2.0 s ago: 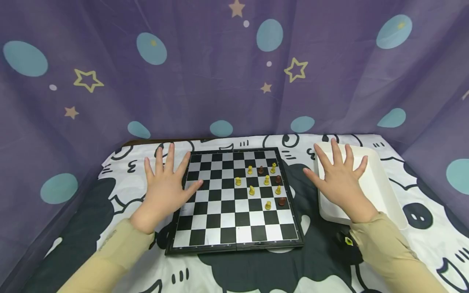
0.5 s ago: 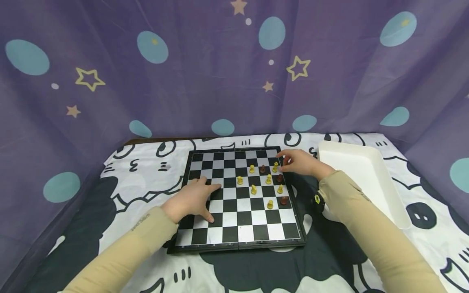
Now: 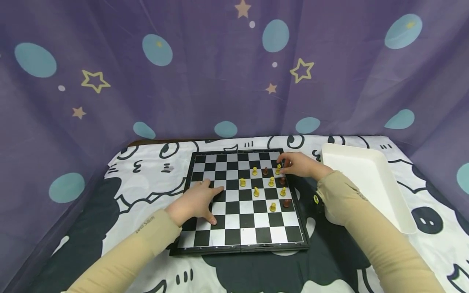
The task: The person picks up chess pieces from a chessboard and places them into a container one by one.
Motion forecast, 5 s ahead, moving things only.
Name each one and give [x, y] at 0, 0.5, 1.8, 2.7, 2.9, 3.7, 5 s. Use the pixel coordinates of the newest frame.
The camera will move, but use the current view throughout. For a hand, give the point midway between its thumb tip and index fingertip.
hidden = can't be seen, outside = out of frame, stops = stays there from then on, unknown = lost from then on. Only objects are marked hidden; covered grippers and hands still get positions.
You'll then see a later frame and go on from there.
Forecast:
yellow pawn: [278, 169] [278, 169] [278, 166] [288, 159] [295, 155] [331, 148] [335, 168]
right hand: [274, 167] [273, 168] [273, 165] [282, 156] [289, 153] [325, 146] [330, 166]

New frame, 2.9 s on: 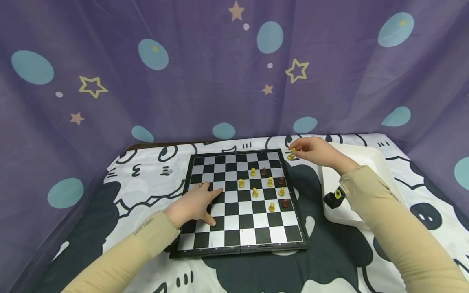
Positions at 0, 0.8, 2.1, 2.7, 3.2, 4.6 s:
yellow pawn: [292, 155] [327, 147] [333, 167] stops
right hand: [286, 153] [322, 145] [328, 165] [328, 166] [331, 165] [315, 158]

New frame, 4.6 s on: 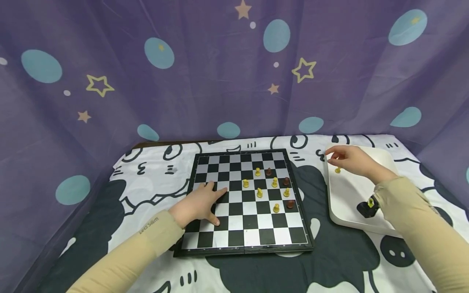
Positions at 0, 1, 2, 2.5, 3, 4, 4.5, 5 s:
right hand: [321, 159] [290, 165] [278, 178] [279, 182] [279, 182] [279, 181] [279, 177] [283, 175]

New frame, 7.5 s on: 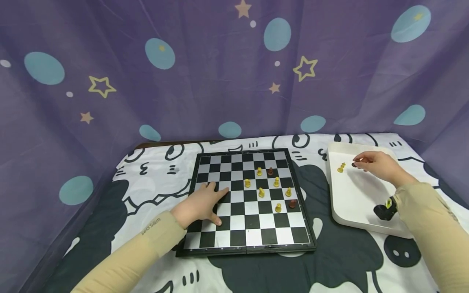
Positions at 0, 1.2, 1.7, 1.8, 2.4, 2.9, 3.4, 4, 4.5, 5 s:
right hand: [349, 163] [344, 170] [343, 170] [343, 170] [349, 170] [349, 168] [340, 166] [321, 170] [303, 176] [287, 185]

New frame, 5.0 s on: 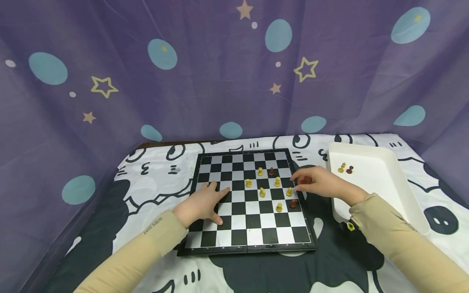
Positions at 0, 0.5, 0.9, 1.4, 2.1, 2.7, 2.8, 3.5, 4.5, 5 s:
yellow pawn: [289, 192] [289, 192] [290, 191] [290, 191] [289, 190] [291, 184] [292, 184] [303, 174] [343, 159] [357, 157]
right hand: [288, 185] [283, 190] [282, 192] [281, 194] [281, 193] [282, 188] [282, 187] [294, 178] [331, 164] [346, 160]

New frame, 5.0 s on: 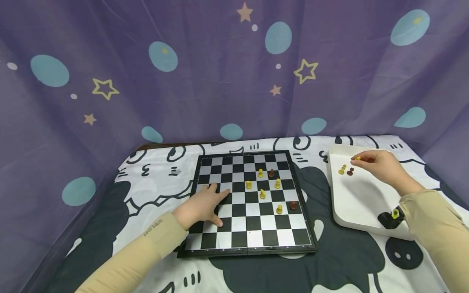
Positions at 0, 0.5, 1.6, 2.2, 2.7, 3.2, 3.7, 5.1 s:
yellow pawn: [358, 159] [362, 163] [360, 170] [360, 170] [359, 172] [359, 172] [359, 172] hidden
right hand: [346, 161] [352, 166] [352, 172] [351, 173] [357, 171] [359, 166] [355, 164] [316, 171]

